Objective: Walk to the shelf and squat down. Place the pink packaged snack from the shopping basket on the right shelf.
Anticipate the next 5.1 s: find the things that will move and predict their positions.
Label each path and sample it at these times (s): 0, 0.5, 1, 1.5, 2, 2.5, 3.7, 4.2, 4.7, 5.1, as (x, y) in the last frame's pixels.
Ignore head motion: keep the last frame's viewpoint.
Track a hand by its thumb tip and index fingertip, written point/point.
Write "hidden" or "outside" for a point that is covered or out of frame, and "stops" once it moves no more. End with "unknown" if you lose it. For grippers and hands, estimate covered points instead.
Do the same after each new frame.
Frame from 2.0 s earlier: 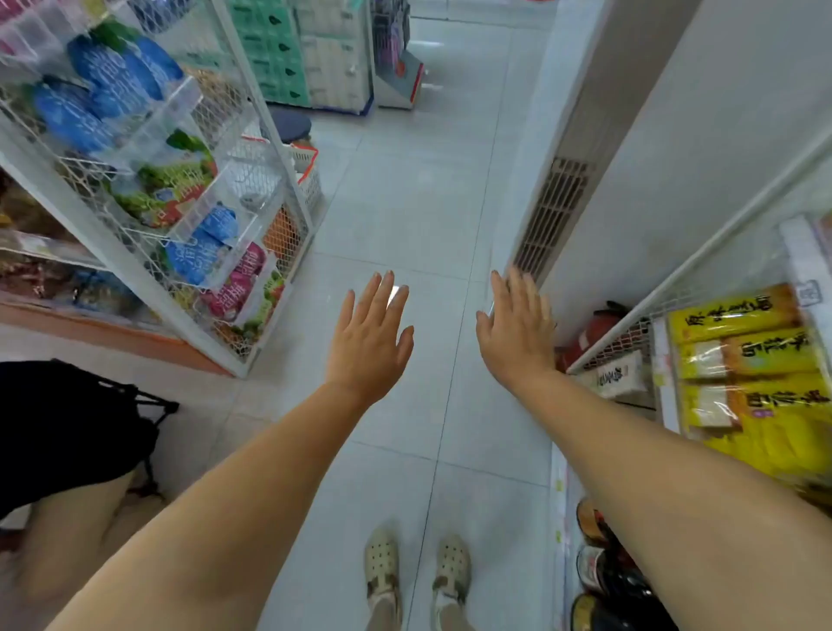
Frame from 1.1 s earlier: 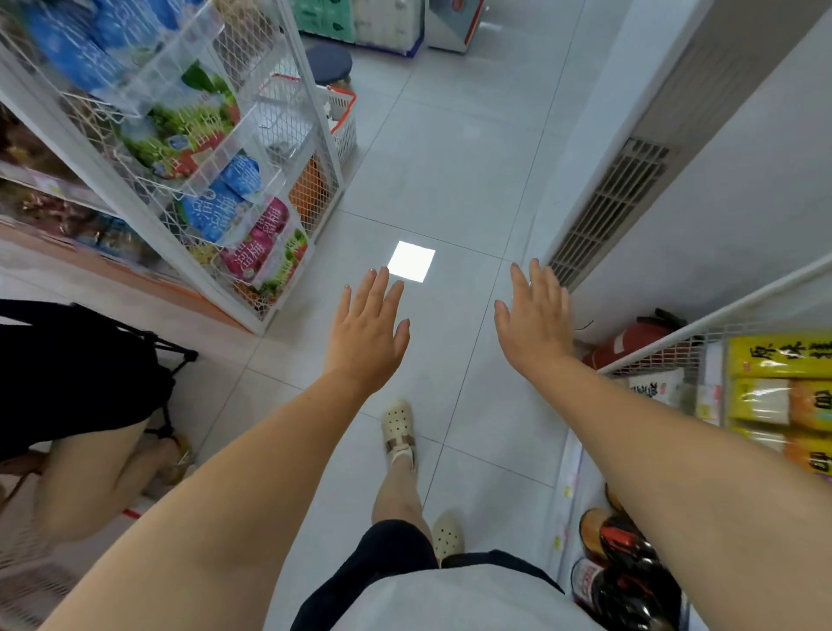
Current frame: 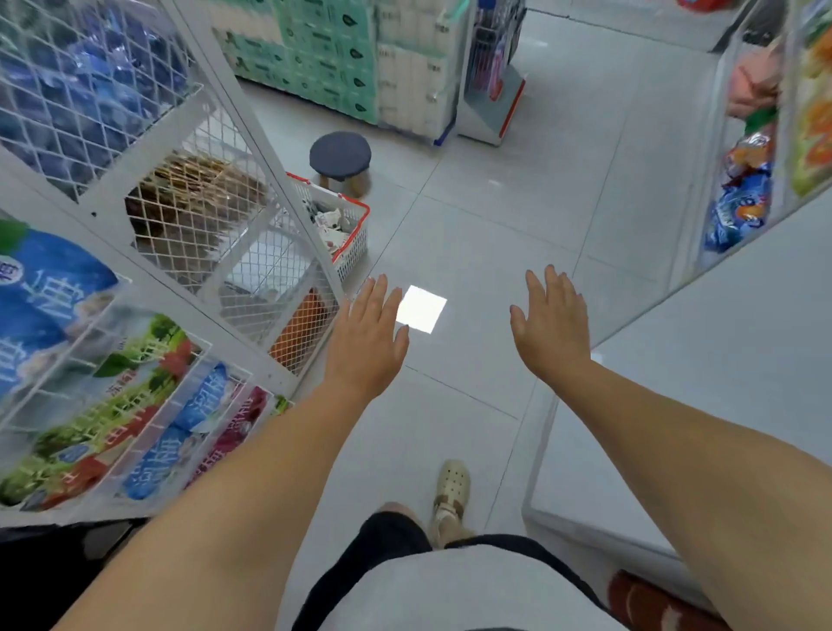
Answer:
pink snack packet: hidden hidden hidden hidden hidden hidden hidden (290, 227) (292, 209) (289, 183)
left hand: (402, 325)/(391, 286) (398, 177)/(386, 151) (373, 70)/(362, 54) (344, 5)/outside outside (269, 11)/(247, 17) (284, 148)/(285, 168) (301, 224)/(297, 237) (303, 203)/(304, 210) (290, 178)/(288, 187)
right hand: (519, 305)/(537, 271) (480, 159)/(491, 137) (445, 47)/(453, 31) outside outside outside (252, 150)/(247, 167) (282, 229)/(280, 240) (291, 211)/(277, 221) (285, 177)/(273, 187)

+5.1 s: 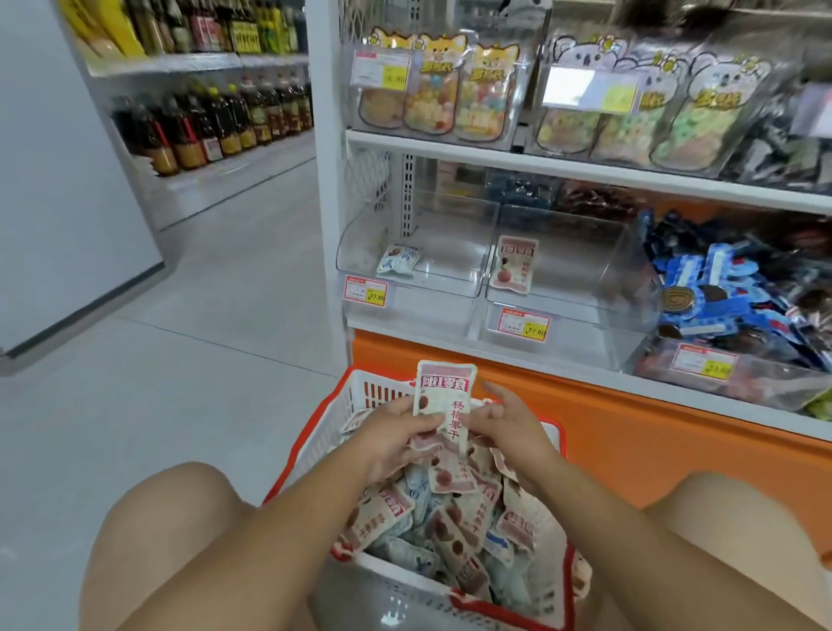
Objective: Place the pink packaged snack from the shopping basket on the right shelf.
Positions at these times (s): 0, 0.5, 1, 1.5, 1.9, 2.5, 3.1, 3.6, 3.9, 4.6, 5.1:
pink snack packet: (443, 401) (484, 297) (517, 272) (511, 276) (509, 278) (512, 269) stops
pink snack packet: hidden hidden hidden hidden hidden (511, 435) (494, 419) (473, 384) (476, 361) (538, 260) (510, 288)
left hand: (448, 417)/(445, 403) (481, 310)/(480, 294) (484, 265)/(484, 253) (494, 275)/(488, 255) (492, 275)/(486, 254) (443, 396)/(448, 388) (444, 435)/(441, 432) (460, 407)/(459, 407) (461, 374)/(461, 365) (489, 279)/(480, 253) (490, 284)/(489, 264)
right hand: (461, 413)/(474, 382) (488, 306)/(483, 298) (516, 273)/(519, 273) (511, 272)/(517, 280) (517, 261)/(532, 273) (478, 385)/(471, 383) (499, 409)/(486, 402) (487, 386)/(481, 387) (485, 380)/(480, 366) (537, 267)/(538, 264) (513, 290)/(520, 291)

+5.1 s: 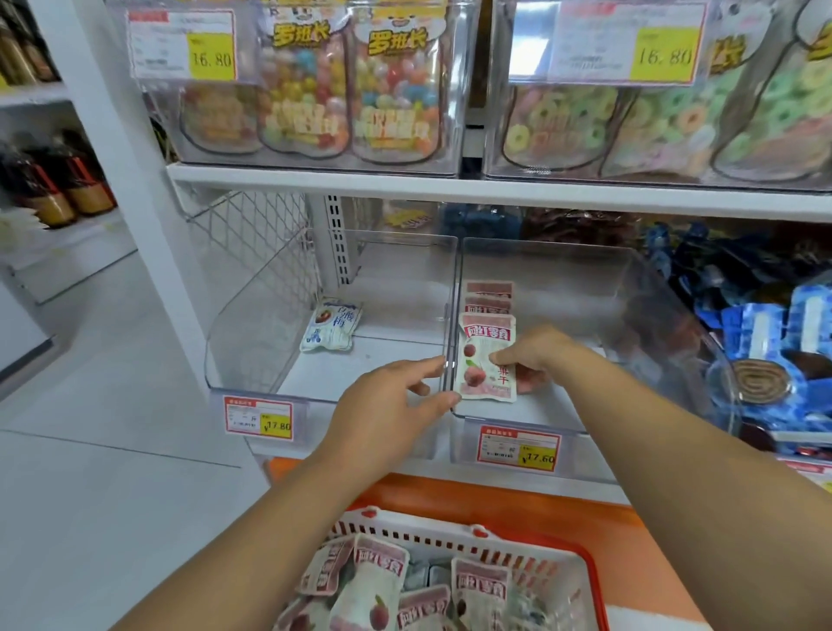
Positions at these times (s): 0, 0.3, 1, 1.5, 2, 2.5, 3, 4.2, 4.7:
pink snack packet: (424, 610) (424, 610) (424, 610) (430, 621) (454, 590) (482, 467) (508, 388) (489, 377) (491, 384)
left hand: (454, 388)/(449, 349) (454, 390)/(448, 351) (413, 480)/(419, 458) outside outside (471, 512)/(478, 484) (467, 401)/(446, 333) (461, 400)/(453, 338) (460, 399)/(452, 336)
right hand: (491, 361)/(501, 361) (485, 363)/(496, 363) (532, 328)/(533, 315) outside/(454, 612) (444, 628)/(444, 598) (496, 512)/(490, 476) (499, 409)/(505, 408) (484, 372)/(497, 375) (485, 369)/(492, 368)

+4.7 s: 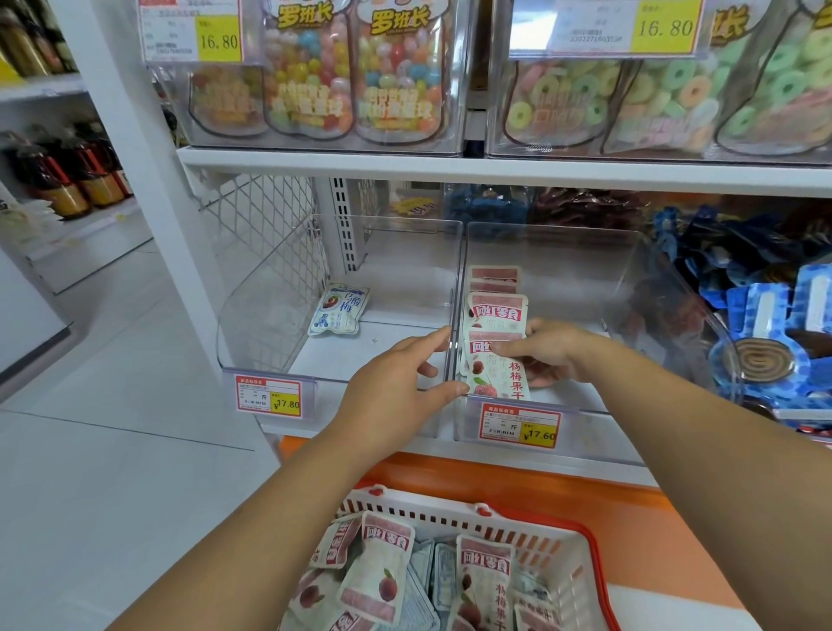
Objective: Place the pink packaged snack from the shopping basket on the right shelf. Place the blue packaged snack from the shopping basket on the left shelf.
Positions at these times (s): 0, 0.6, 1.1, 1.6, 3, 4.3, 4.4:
pink snack packet: (497, 368) (494, 368) (491, 371) (491, 366) (479, 392) stops
blue and white snack packet: hidden hidden hidden hidden hidden (347, 525) (326, 506)
left hand: (464, 378)/(457, 317) (463, 378)/(455, 317) (464, 377)/(453, 316) (463, 377)/(452, 315) outside/(354, 630) (340, 526)/(350, 493) (311, 490)/(314, 439)
right hand: (490, 352)/(497, 351) (490, 357)/(501, 344) (480, 368)/(483, 312) (481, 380)/(499, 307) outside/(408, 569) (338, 553)/(355, 539) (325, 529)/(342, 507)

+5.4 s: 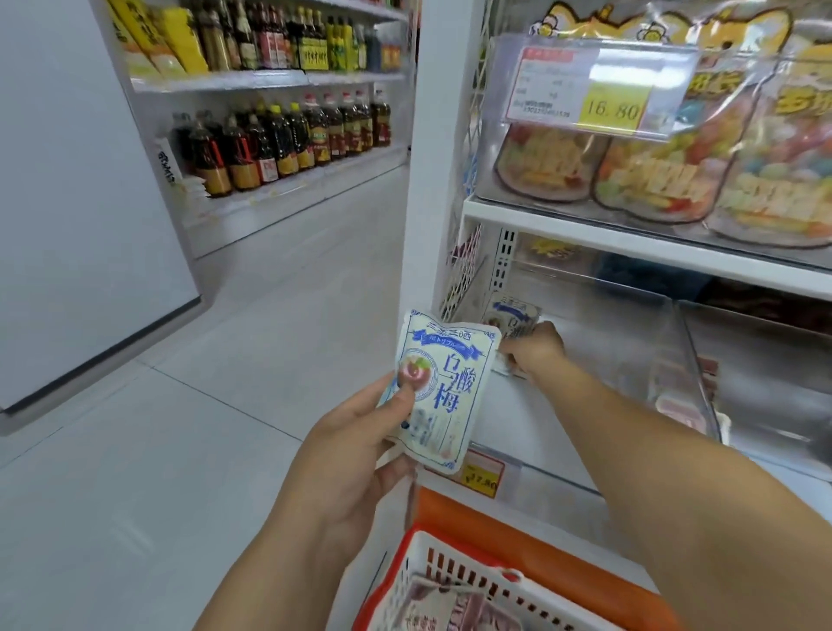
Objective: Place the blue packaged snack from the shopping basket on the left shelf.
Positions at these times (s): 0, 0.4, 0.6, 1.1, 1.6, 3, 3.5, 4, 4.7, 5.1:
blue and white snack packet: (511, 328) (513, 327) (510, 325) (517, 330) hidden (490, 348) stops
blue and white snack packet: (439, 390) (460, 384) (459, 388) (461, 390) (501, 369) (544, 342) (545, 350) (543, 343) (540, 358) (536, 363)
left hand: (425, 385)/(435, 373) (443, 383)/(449, 368) (441, 383)/(448, 369) (443, 383)/(445, 369) (467, 374)/(458, 350) (455, 409)/(431, 358) (453, 412)/(431, 358) (454, 411)/(430, 359) (457, 412)/(431, 358) (455, 432)/(420, 368)
right hand: (495, 345)/(514, 344) (504, 343)/(519, 335) (505, 341)/(518, 335) (508, 342)/(520, 352) (512, 360)/(515, 359) (524, 338)/(573, 340) (527, 343)/(575, 344) (529, 340)/(573, 335) (524, 330)/(568, 349) (579, 299)/(581, 322)

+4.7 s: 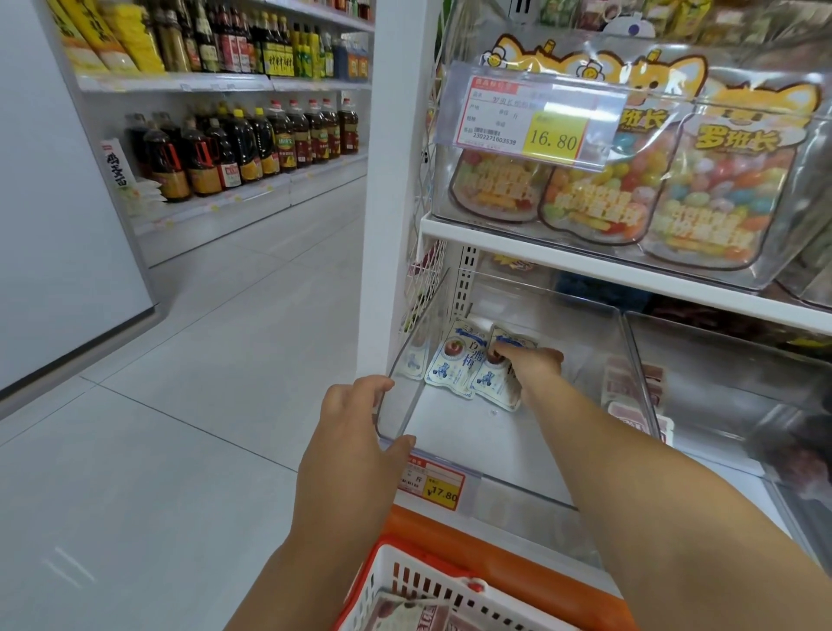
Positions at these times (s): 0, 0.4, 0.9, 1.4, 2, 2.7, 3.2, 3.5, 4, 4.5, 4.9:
blue and white snack packet: hidden hidden outside outside outside outside (637, 572) (563, 370) (555, 379) (567, 378) (567, 378)
left hand: (418, 424)/(393, 372) (416, 446)/(381, 382) outside outside outside outside (605, 584)/(620, 556) (509, 377)/(509, 380) (530, 378)/(524, 387) (549, 374)/(544, 385) (564, 451)/(577, 464)
right hand: (487, 340)/(528, 358) (537, 310)/(539, 331) (566, 599)/(538, 593) outside outside outside (628, 594)/(642, 515) (563, 367)/(568, 328) (576, 334)/(570, 336) (587, 308)/(580, 309) (681, 430)/(634, 410)

